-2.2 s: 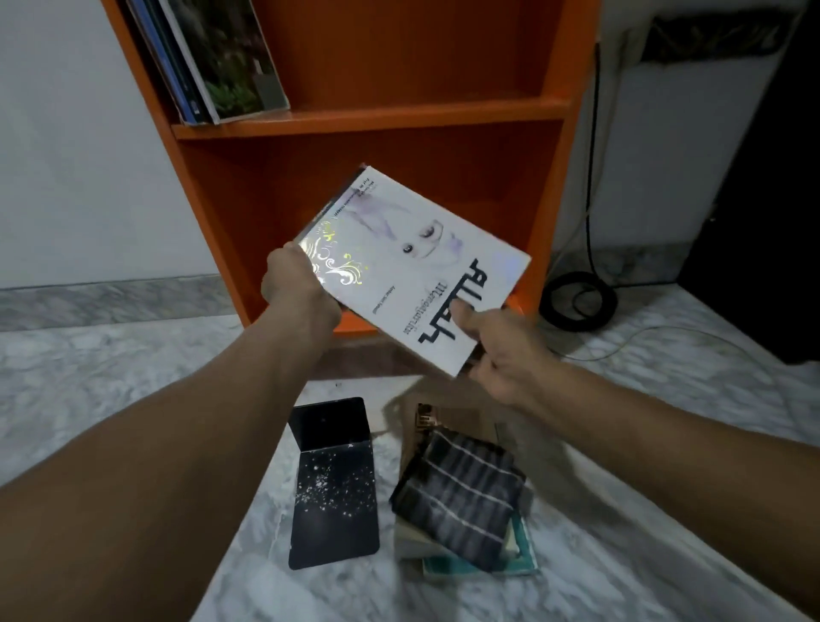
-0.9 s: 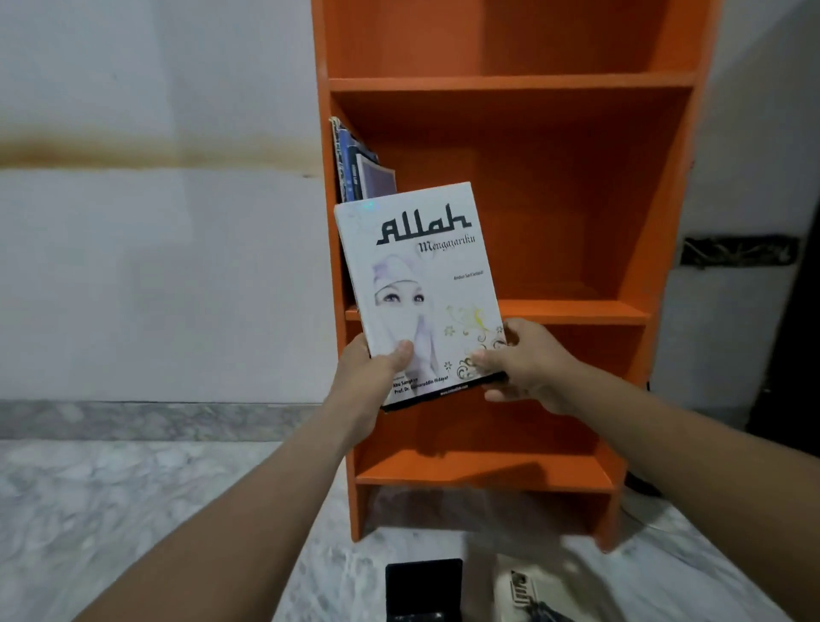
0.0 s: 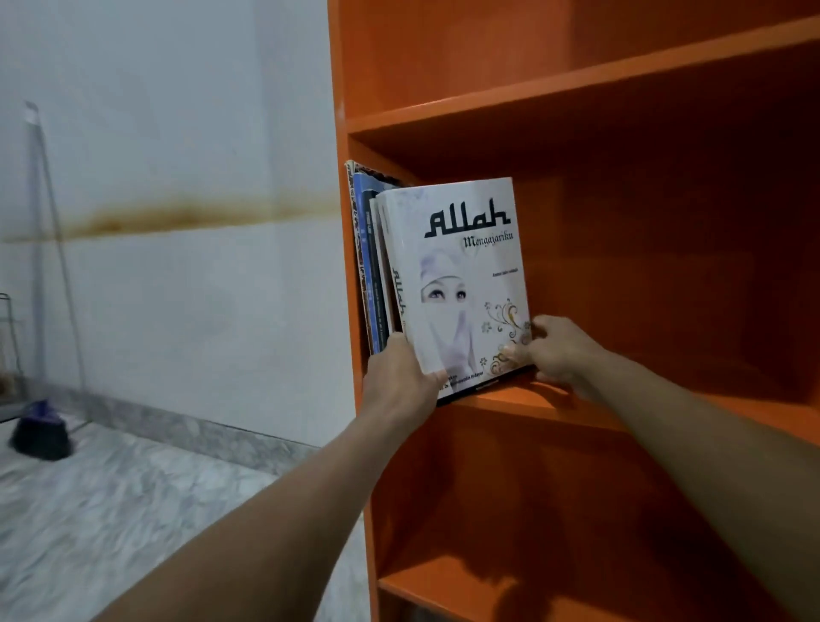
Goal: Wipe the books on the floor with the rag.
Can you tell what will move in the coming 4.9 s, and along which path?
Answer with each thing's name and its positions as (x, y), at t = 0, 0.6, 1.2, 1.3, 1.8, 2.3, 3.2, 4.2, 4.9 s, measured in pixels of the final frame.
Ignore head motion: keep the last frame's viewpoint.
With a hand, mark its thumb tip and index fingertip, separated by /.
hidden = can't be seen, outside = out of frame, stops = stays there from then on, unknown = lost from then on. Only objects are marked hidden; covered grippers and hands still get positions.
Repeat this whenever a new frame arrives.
white book titled Allah: (457, 287) (462, 293) (454, 291) (452, 294) (397, 500) stops
left hand: (453, 367)/(425, 346) (436, 365)/(397, 342) (430, 359)/(399, 362) (429, 361)/(399, 361) (409, 389)/(401, 390) outside outside outside outside
right hand: (503, 352)/(507, 336) (465, 352)/(476, 340) (455, 361)/(466, 343) (457, 361)/(463, 346) (474, 406)/(462, 400) outside outside outside outside

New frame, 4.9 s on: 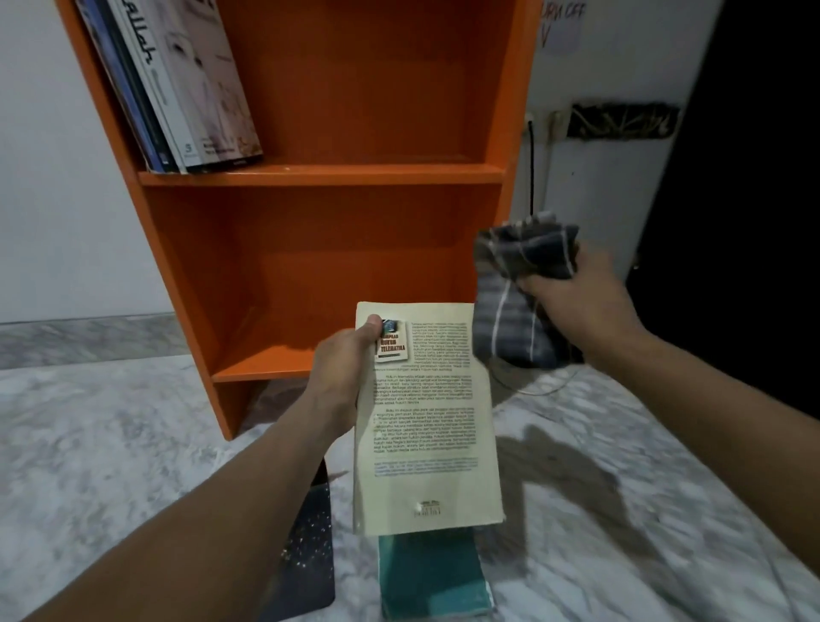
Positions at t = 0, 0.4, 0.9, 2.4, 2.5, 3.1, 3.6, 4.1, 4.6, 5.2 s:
cream book titled Kompilasi Hukum Telematika: (425, 417) (395, 398) (392, 390) (369, 391) (384, 385) (377, 346) (438, 295) (425, 376) (391, 385) (371, 389)
dark plaid rag: (525, 292) (464, 584) (392, 582) (456, 288) (417, 325) (485, 422) (493, 344) (492, 317) (430, 501) (409, 459)
left hand: (381, 322)/(394, 345) (364, 314)/(371, 332) (356, 306)/(372, 324) (275, 290)/(323, 334) (288, 282)/(332, 325) (289, 247)/(339, 282) (427, 190)/(432, 236) (371, 262)/(377, 291) (350, 270)/(354, 296) (333, 271)/(336, 296)
right hand: (517, 273)/(519, 268) (467, 556)/(428, 544) (414, 607)/(375, 575) (488, 319)/(449, 246) (435, 356)/(386, 311) (398, 457)/(402, 391) (475, 386)/(485, 343) (468, 332)/(480, 309) (446, 515)/(411, 477) (432, 458)/(401, 425)

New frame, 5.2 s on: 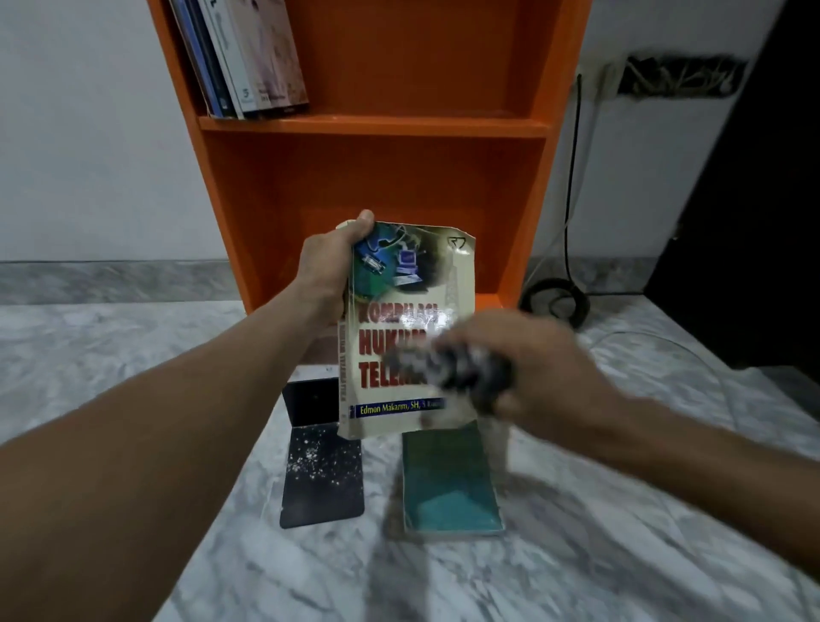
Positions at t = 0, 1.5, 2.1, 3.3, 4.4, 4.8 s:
cream book titled Kompilasi Hukum Telematika: (407, 328) (420, 322) (415, 181) (315, 4) (271, 9) outside
dark plaid rag: (451, 369) (453, 472) stops
left hand: (379, 216)/(379, 241) (375, 215)/(385, 238) (376, 196)/(367, 212) (308, 65)/(290, 64) (289, 92)/(248, 63) (288, 102)/(259, 84)
right hand: (465, 382)/(440, 351) (486, 288)/(450, 301) (440, 235)/(436, 214) (350, 53)/(351, 55) (324, 91)/(320, 70) (331, 102)/(320, 87)

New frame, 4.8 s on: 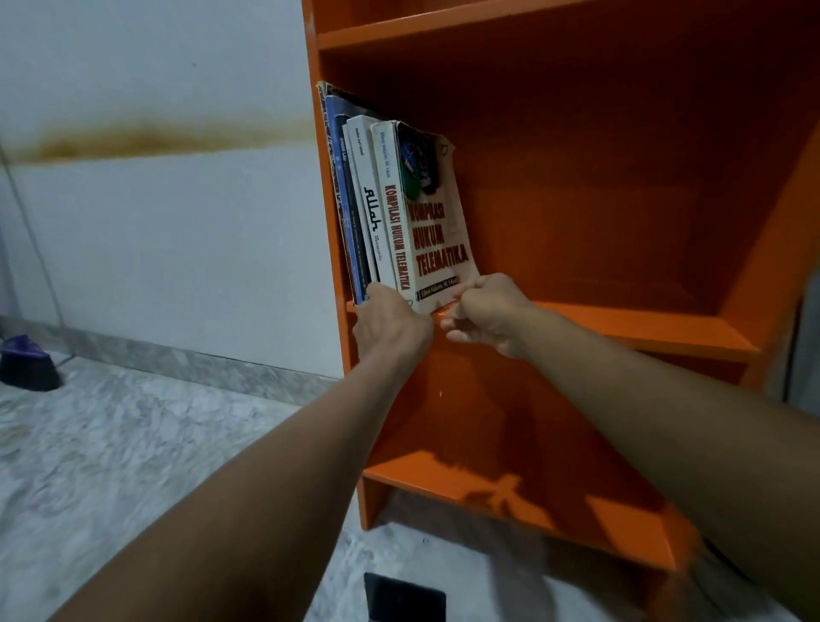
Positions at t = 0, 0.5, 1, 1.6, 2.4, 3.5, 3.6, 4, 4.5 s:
cream book titled Kompilasi Hukum Telematika: (425, 218) (419, 271) stops
left hand: (418, 307)/(395, 291) (451, 459)/(444, 482) outside outside outside (512, 557)/(517, 562) (512, 551)/(527, 572) (494, 527)/(512, 549) (501, 509)/(527, 547)
right hand: (460, 309)/(450, 300) (515, 497)/(513, 490) outside outside outside outside (700, 611)/(736, 569) outside outside

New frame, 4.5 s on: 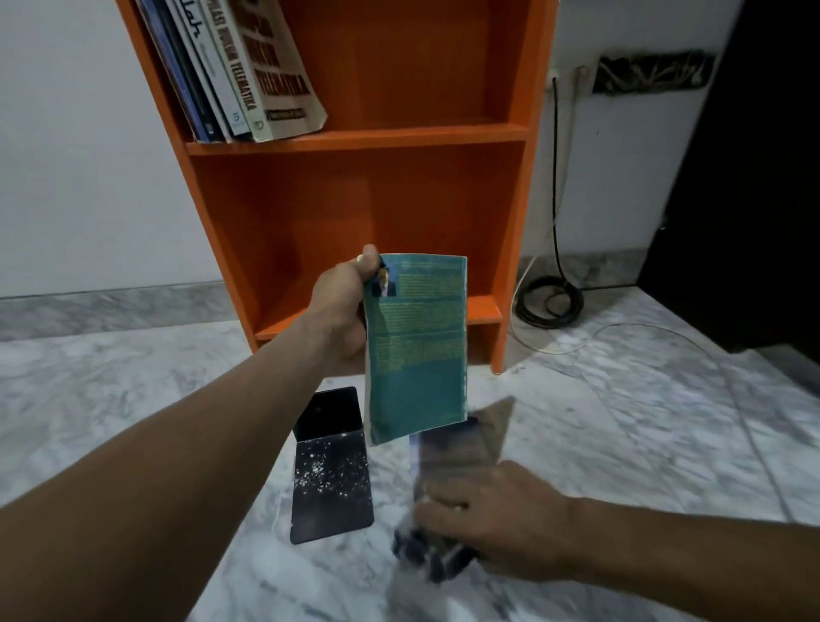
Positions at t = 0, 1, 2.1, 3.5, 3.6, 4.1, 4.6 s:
teal book titled Arbitrase Online: (416, 346) (373, 318) (408, 301) (422, 329) (410, 323) (428, 329) (401, 335)
dark plaid rag: (433, 545) (462, 410) (456, 329) (443, 273) (441, 408) (436, 281) (478, 520)
left hand: (382, 253)/(405, 277) (264, 234)/(306, 263) (354, 199)/(393, 225) (371, 200)/(413, 246) (362, 197)/(396, 237) (382, 201)/(427, 248) (362, 237)/(375, 266)
right hand: (453, 533)/(413, 517) (478, 430)/(448, 402) (423, 365)/(433, 327) (449, 317)/(410, 237) (456, 436)/(398, 395) (445, 330)/(413, 255) (472, 504)/(452, 499)

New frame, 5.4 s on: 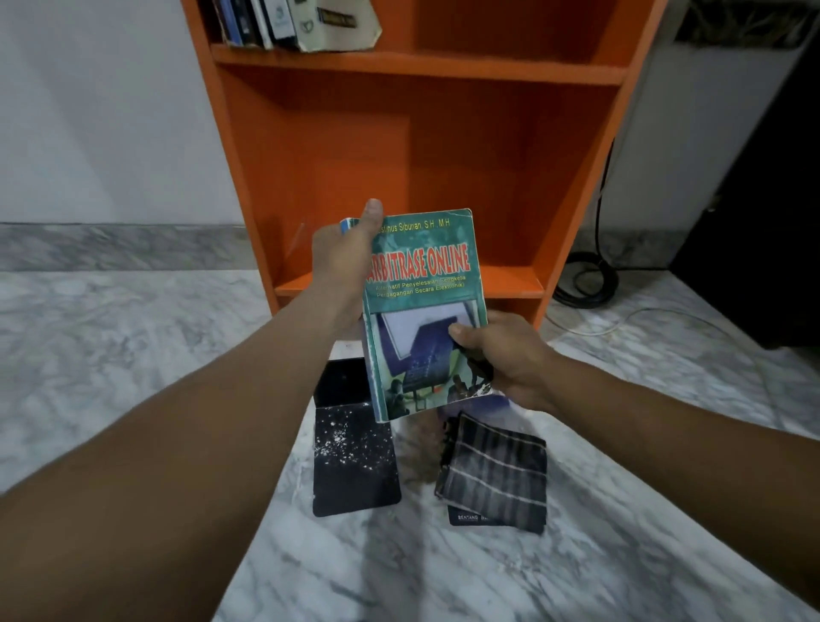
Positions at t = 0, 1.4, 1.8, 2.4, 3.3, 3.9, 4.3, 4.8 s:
teal book titled Arbitrase Online: (423, 314) outside outside outside outside hidden hidden hidden
purple-blue paperback book: (480, 449) (480, 449) (480, 449) (480, 449) (480, 449) (487, 461) (481, 456) (500, 396)
dark plaid rag: (495, 472) (495, 472) (495, 472) (495, 472) (495, 472) (525, 446) (510, 434) (550, 383)
left hand: (382, 204)/(386, 239) outside outside (330, 58)/(311, 25) (410, 362)/(412, 368) (452, 430)/(433, 426) (445, 429)/(424, 426) (466, 337)/(460, 349)
right hand: (449, 330)/(445, 332) outside outside (385, 11)/(376, 7) (479, 380)/(480, 367) (495, 434)/(511, 430) (502, 438)/(500, 431) (528, 388)/(527, 368)

